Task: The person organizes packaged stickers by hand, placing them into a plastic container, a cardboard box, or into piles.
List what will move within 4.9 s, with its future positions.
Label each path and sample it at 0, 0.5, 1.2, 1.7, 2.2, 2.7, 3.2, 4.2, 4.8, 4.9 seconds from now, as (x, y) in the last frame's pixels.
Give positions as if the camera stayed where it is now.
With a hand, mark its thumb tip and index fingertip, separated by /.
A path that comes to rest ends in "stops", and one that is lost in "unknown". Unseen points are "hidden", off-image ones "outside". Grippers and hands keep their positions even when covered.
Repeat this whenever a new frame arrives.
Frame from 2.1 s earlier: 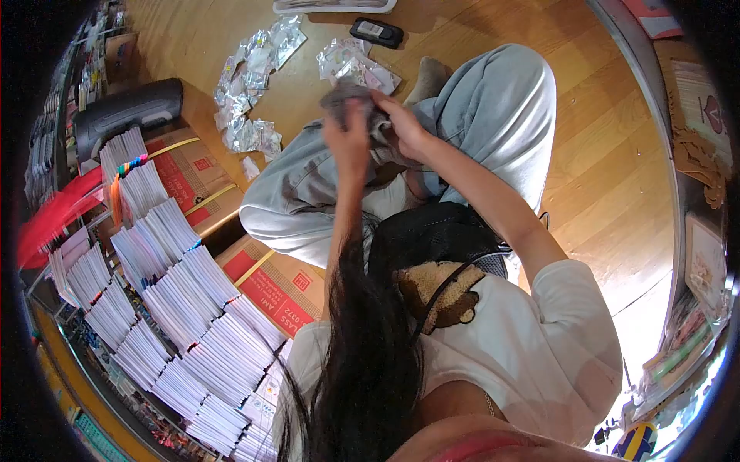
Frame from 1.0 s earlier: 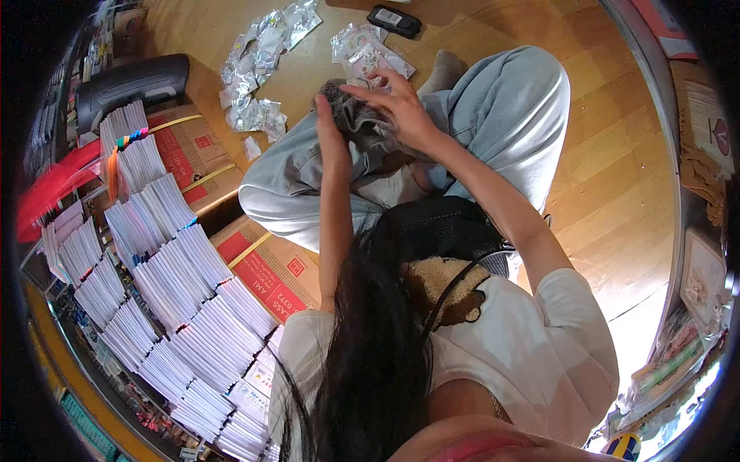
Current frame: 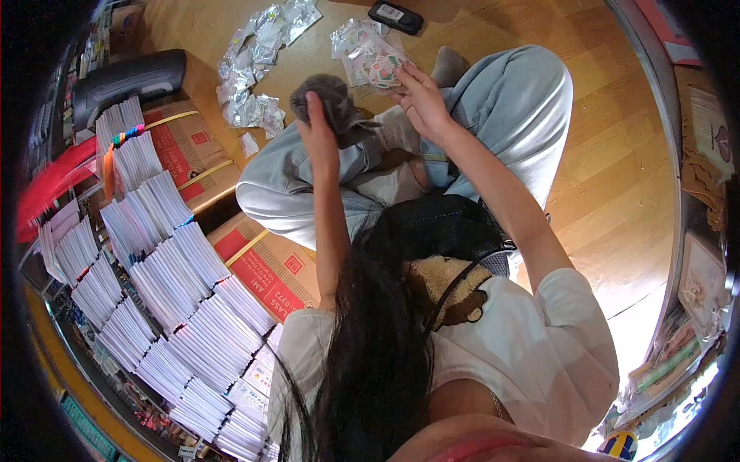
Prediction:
gray cleaning cloth: (326, 99) (369, 66) (358, 80) (356, 72) (352, 67) (369, 79) (284, 95) (253, 129) (262, 121) (263, 121)
clear packet of pink and green stickers: (380, 69) (382, 74) (384, 81) (386, 89) (373, 89) (374, 78) (374, 68) (355, 75) stops
clear packet of black and white patterned stickers: hidden hidden hidden hidden hidden hidden hidden (265, 56) (294, 69) (293, 76)
left hand: (307, 94)/(320, 91) (363, 47)/(360, 42) (364, 72)/(357, 65) (362, 62)/(361, 62) (360, 50)/(364, 59) (386, 72)/(376, 68) (275, 80)/(276, 80) (236, 132)/(240, 116) (242, 125)/(249, 111) (243, 125)/(250, 111)
right hand: (397, 69)/(386, 61) (397, 71)/(372, 72) (395, 73)/(378, 81) (403, 69)/(376, 78) (390, 80)/(373, 79) (394, 74)/(379, 76) (384, 58)/(387, 60) (278, 61)/(265, 42) (306, 78)/(291, 68) (304, 81)/(293, 72)

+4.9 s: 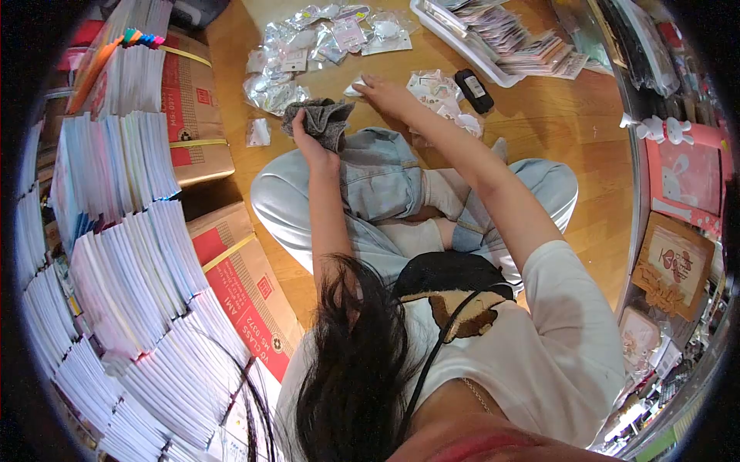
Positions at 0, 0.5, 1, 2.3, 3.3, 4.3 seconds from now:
gray cleaning cloth: (323, 120) (413, 128) (491, 113) (461, 115) (480, 125) (449, 140)
clear packet of black and white patterned stickers: (355, 88) (456, 127) (499, 139) (479, 144) (494, 143) (481, 143)
left hand: (299, 112)/(314, 101) (423, 128)/(419, 100) (504, 109)/(494, 99) (475, 111)/(464, 111) (503, 148)/(513, 126) (462, 128)/(459, 131)
right hand: (363, 99)/(356, 84) (482, 134)/(469, 127) (508, 139)/(493, 133) (487, 145)/(476, 145) (487, 146)/(476, 143) (491, 151)/(499, 130)

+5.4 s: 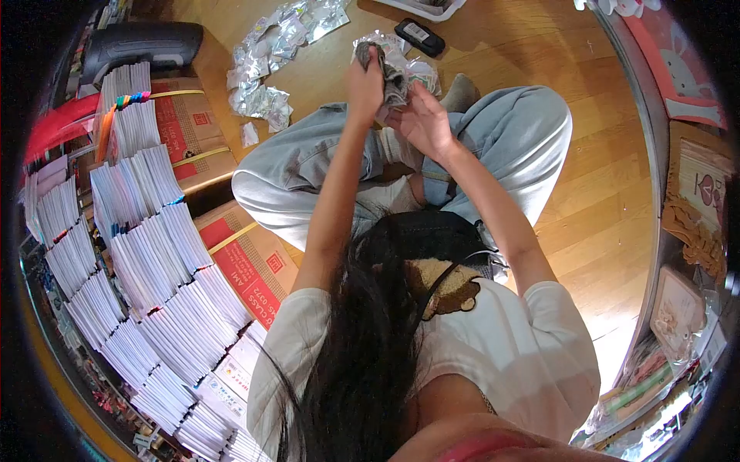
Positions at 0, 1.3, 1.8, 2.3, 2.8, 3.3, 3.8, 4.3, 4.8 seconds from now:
gray cleaning cloth: (379, 69) (324, 83) (267, 112) (253, 116) (260, 113) (268, 110) (339, 72) (316, 77) (318, 72)
clear packet of black and white patterned stickers: (399, 90) (402, 80) (370, 59) (408, 74) stops
sticker packet with pink backing card: hidden hidden (249, 61) (271, 45) (261, 74) (291, 95) (290, 95) (295, 101) (295, 100)
left hand: (377, 48)/(376, 52) (315, 67)/(316, 67) (237, 116)/(254, 104) (231, 125)/(244, 110) (233, 122)/(249, 110) (236, 117)/(252, 105) (303, 83)/(311, 70) (319, 100)/(305, 86) (321, 101)/(305, 90)
right hand: (419, 81)/(386, 81) (401, 77)/(399, 65) (329, 81)/(321, 61) (306, 50)/(289, 40) (302, 50)/(303, 45) (325, 78)/(329, 52) (329, 60)/(344, 47) (315, 82)/(317, 65) (319, 85)/(321, 67)

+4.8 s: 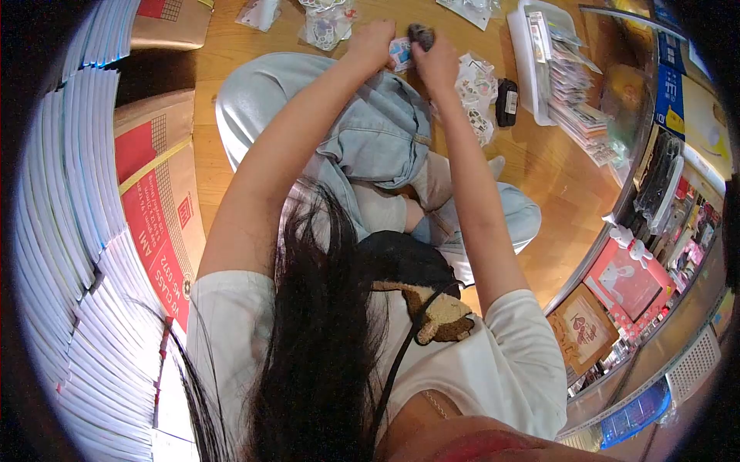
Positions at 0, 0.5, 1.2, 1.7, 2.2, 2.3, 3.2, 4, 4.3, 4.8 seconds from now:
gray cleaning cloth: (421, 37) (404, 61) (403, 67) (413, 69) (429, 35) (408, 47) (404, 56) (475, 113) (474, 112) (431, 37)
sticker packet with pink backing card: (401, 53) (413, 49) (412, 47) (414, 48) (406, 53) (396, 54) (420, 44) (432, 39) (434, 41) (416, 55)
left hand: (389, 61)/(387, 35) (389, 54)/(387, 33) (389, 48)/(385, 31) (391, 46)/(386, 34) (387, 44)/(383, 37) (389, 39)/(385, 33) (387, 44)/(381, 33) (414, 34)/(419, 23) (408, 40)/(415, 25) (394, 62)/(387, 31)
right hand: (409, 48)/(427, 36) (393, 71)/(404, 52) (406, 77)/(399, 51) (419, 79)/(411, 57) (422, 50)/(433, 39) (405, 57)/(412, 36) (409, 68)/(406, 49) (467, 110)/(483, 99) (467, 108)/(483, 100) (427, 41)/(439, 30)

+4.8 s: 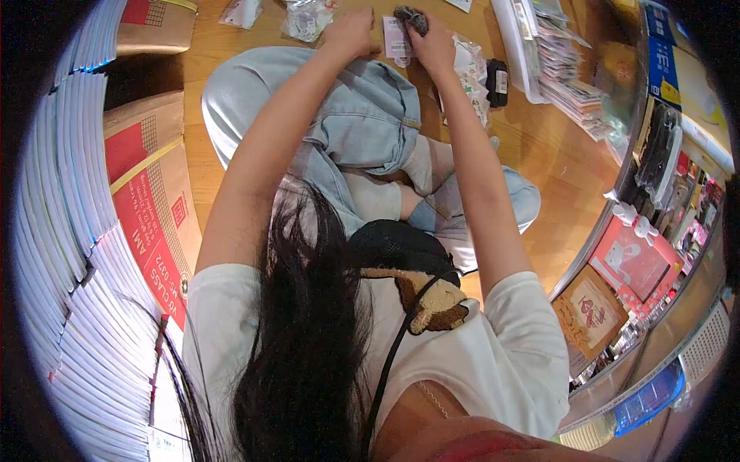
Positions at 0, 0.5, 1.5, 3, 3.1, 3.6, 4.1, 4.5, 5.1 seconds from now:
gray cleaning cloth: (413, 21) (399, 50) (398, 46) (395, 26) (401, 19) (399, 16) (395, 17) (392, 42) (394, 37)
sticker packet with pink backing card: (397, 38) (403, 33) (405, 30) (393, 47) (391, 40) (393, 39) (389, 35) (404, 25) (406, 20)
left hand: (377, 48)/(368, 19) (381, 51)/(388, 18) (381, 34)/(385, 16) (381, 30)/(373, 3) (380, 31)/(374, 3) (386, 43)/(378, 1) stops
right hand: (409, 25)/(420, 13) (406, 68)/(395, 47) (400, 53)/(400, 34) (404, 29)/(403, 15) (403, 22)/(407, 14) (399, 20)/(404, 10) (402, 14)/(408, 2) (395, 55)/(399, 33) (400, 45)/(396, 25)

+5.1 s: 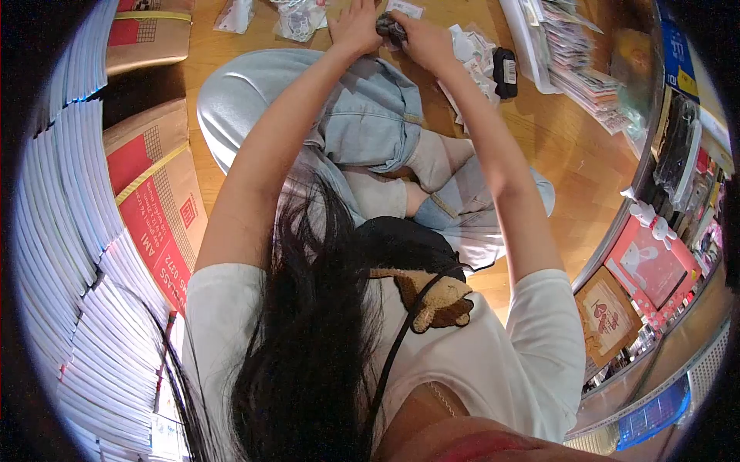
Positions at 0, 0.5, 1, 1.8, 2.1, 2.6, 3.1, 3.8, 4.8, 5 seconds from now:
gray cleaning cloth: (391, 30) (514, 65) (528, 153) (531, 154) (529, 156) (513, 146) (444, 55) (418, 97) (430, 89) (454, 50)
sticker packet with pink backing card: (404, 12) (396, 18) (450, 18) (481, 84) (481, 84) (481, 84) (481, 84) (481, 84) (481, 84) hidden
clear packet with white sticker backing: hidden hidden hidden outside outside (430, 77) (421, 80) (416, 68) (421, 72) (427, 90)
left hand: (385, 31)/outside (393, 35)/outside (440, 23)/(439, 1) outside outside (427, 49)/(453, 45) (405, 49)/(447, 52) (382, 40)/(431, 35) (397, 45)/(443, 46) (411, 55)/(452, 61)
right hand: (398, 38)/(391, 17) (509, 66)/(524, 50) (535, 144)/(533, 137) (538, 146)/(536, 138) (541, 149)/(535, 141) (533, 140)/(524, 117) (435, 66)/(461, 51) (403, 95)/(432, 79) (415, 82)/(437, 77) (433, 49)/(460, 50)

